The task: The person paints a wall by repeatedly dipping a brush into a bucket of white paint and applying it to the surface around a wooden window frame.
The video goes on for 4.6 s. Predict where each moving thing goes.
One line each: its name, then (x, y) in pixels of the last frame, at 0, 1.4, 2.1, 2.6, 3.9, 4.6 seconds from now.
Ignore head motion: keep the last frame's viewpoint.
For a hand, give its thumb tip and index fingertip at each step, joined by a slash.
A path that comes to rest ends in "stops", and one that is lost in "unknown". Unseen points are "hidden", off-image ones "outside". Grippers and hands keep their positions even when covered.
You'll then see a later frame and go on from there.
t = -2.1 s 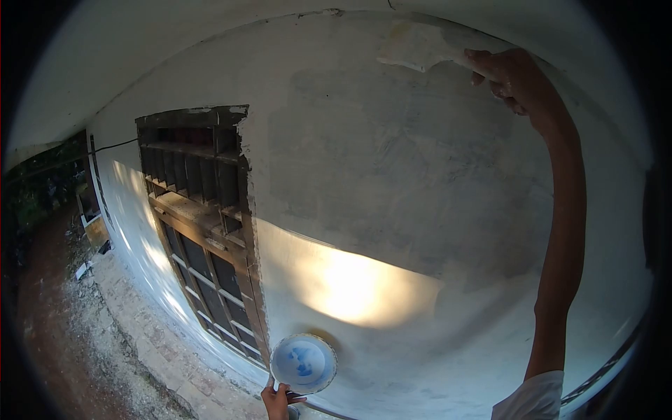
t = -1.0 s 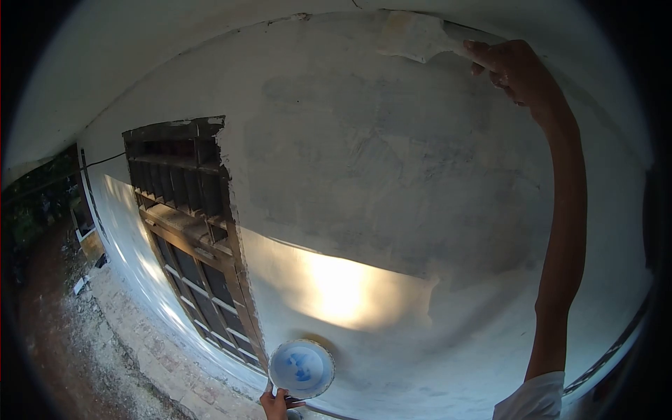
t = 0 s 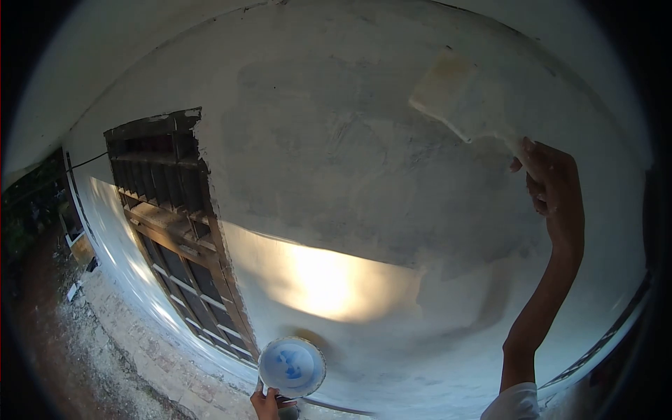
wide white paintbrush: (470, 112) (463, 35) (418, 13) (476, 86) hidden (361, 388)
small blue paint bucket: (292, 366) (298, 365) (297, 364) (298, 366) (366, 379) (372, 376)
left hand: (274, 386)/(267, 376) (281, 384)/(272, 376) (279, 383)/(271, 375) (278, 386)/(269, 378) (348, 396)/(337, 385) (352, 394)/(340, 385)
right hand: (523, 141)/(517, 168) (512, 68)/(509, 45) (478, 41)/(474, 21) (528, 131)/(528, 104) (358, 400)/(364, 400) (380, 392)/(379, 393)

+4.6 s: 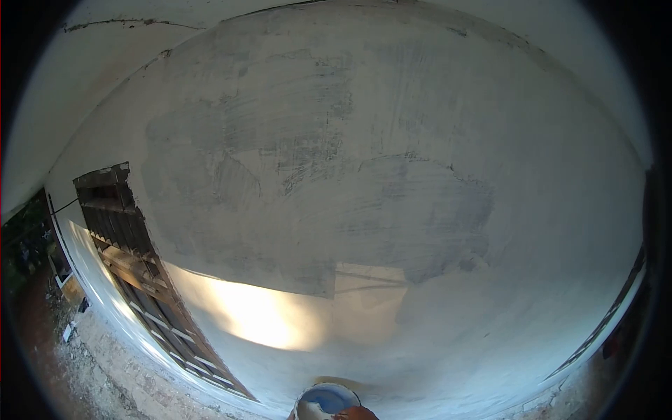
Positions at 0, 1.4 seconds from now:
wide white paintbrush: (316, 414) (265, 387)
small blue paint bucket: (328, 402) (254, 404)
left hand: outside/(297, 411) outside/(239, 418)
right hand: (335, 418)/(337, 418) (295, 399)/(293, 405)

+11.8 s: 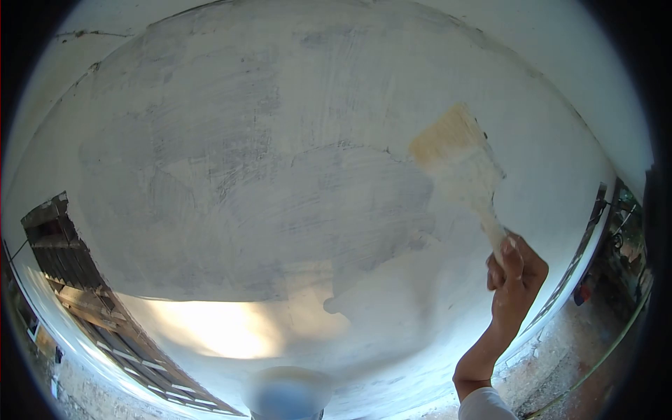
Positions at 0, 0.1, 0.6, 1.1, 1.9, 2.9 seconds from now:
wide white paintbrush: hidden (396, 265) (257, 405) outside outside (232, 314)
small blue paint bucket: hidden (284, 405) (256, 413) outside outside (248, 410)

